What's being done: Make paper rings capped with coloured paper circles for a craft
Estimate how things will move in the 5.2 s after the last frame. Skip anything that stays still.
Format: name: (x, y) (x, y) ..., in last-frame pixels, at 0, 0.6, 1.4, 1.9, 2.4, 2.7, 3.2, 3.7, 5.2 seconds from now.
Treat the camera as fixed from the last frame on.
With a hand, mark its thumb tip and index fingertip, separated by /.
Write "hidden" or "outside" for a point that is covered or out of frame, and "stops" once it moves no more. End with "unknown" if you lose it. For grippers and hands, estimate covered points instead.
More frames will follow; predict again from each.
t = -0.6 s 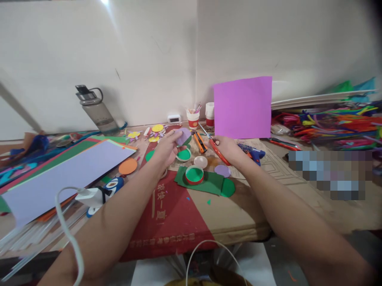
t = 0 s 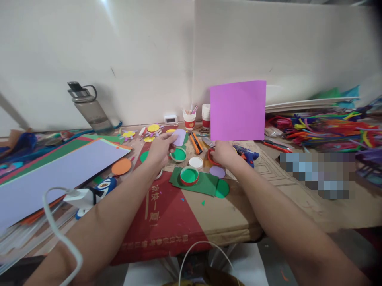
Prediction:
paper ring with purple and green cap: (180, 137) (194, 144) (199, 144) (191, 146) (192, 147) (191, 147) (192, 146) (193, 145) (191, 142)
left hand: (181, 135)/(178, 137) (193, 144)/(192, 145) (176, 151)/(171, 150) (186, 140)/(188, 144) (195, 145)/(193, 143) (195, 145)/(193, 143) (196, 150)/(196, 144) (194, 148)/(195, 146) (188, 133)/(196, 134)
right hand: (212, 151)/(214, 148) (190, 155)/(189, 131) (192, 152)/(196, 135) (186, 157)/(186, 136) (188, 158)/(187, 136) (194, 144)/(192, 141) (196, 146)/(196, 144) (196, 145)/(196, 142) (189, 152)/(192, 129)

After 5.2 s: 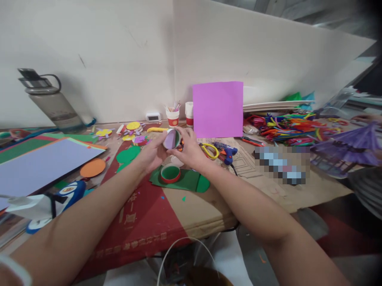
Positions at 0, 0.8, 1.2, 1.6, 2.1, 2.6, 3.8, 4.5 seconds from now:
paper ring with purple and green cap: (172, 140) (174, 138) (171, 137) (170, 141) (167, 137) (177, 144) (160, 146) (168, 171)
red paper ring with green cap: (171, 173) (171, 173) (171, 173) (171, 173) (171, 173) (171, 173) (186, 141) (177, 139)
left hand: (168, 130)/(177, 131) (171, 133)/(176, 133) (163, 128)/(176, 130) (161, 129)/(176, 134) (160, 128)/(172, 123) (169, 139)/(178, 133) (155, 134)/(162, 140) (163, 135)/(170, 145)
right hand: (170, 150)/(173, 127) (168, 149)/(170, 126) (166, 147)/(173, 124) (183, 132)/(182, 129) (183, 137)/(184, 130) (174, 146)/(180, 131) (181, 148)/(184, 135) (172, 145)/(177, 133)

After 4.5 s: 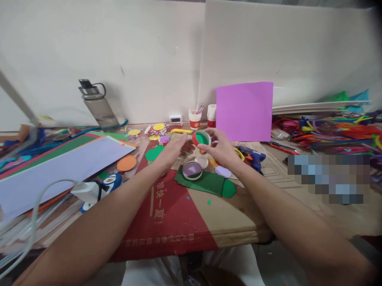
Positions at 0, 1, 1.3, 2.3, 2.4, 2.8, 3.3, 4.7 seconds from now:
red-handled scissors: hidden (216, 151) (216, 134) (201, 147) (201, 147) (201, 146) stops
red paper ring with green cap: (202, 139) (182, 137) (180, 134) (176, 129) (177, 129) (176, 129) (176, 132) (172, 134)
left hand: (190, 135)/(196, 145) (176, 127)/(183, 133) (173, 127)/(179, 124) (172, 128)/(173, 125) (174, 129)/(173, 125) (171, 128)/(173, 128) (168, 125)/(175, 127) (158, 121)/(178, 131)
right hand: (198, 145)/(203, 133) (218, 153)/(221, 148) (214, 141)/(211, 126) (201, 150)/(193, 144) (201, 151)/(193, 144) (203, 150)/(194, 144) (204, 149)/(198, 141) (205, 148)/(200, 141)

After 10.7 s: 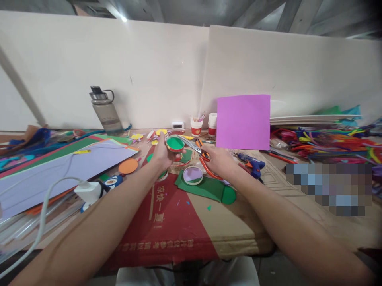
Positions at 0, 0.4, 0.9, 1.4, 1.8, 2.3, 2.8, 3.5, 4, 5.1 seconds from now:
red-handled scissors: (200, 152) (200, 151) (201, 151) (200, 151) (200, 152) (213, 146) (213, 155) hidden hidden hidden
red paper ring with green cap: (175, 145) (179, 146) (175, 143) (178, 147) (177, 147) (184, 141) (184, 141) (175, 137) (174, 137) (178, 142)
left hand: (163, 130)/(179, 141) (169, 130)/(182, 143) (164, 131)/(180, 142) (171, 131)/(186, 145) (166, 131)/(182, 147) (179, 135)/(185, 134) (181, 137)/(185, 133) (168, 129)/(177, 135) (167, 129)/(176, 134) (165, 129)/(184, 137)
right hand: (204, 157)/(199, 148) (204, 157)/(199, 147) (206, 157)/(200, 149) (206, 157)/(199, 147) (205, 157)/(199, 150) (208, 146)/(207, 139) (214, 155)/(215, 152) (204, 165)/(198, 166) (196, 192)/(188, 192) unknown

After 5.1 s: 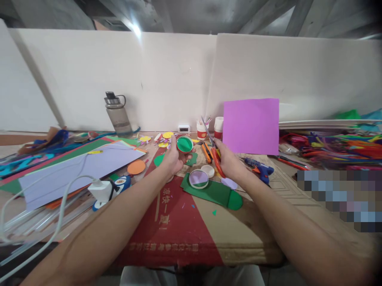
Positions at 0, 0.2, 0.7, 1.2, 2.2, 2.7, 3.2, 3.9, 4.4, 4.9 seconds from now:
left hand: (172, 132)/(190, 139) (171, 132)/(189, 144) (173, 132)/(189, 146) (169, 131)/(186, 144) (169, 133)/(184, 146) (173, 133)/(185, 148) (170, 134)/(185, 144) (175, 132)/(190, 146) (169, 133)/(187, 142) (174, 133)/(188, 146)

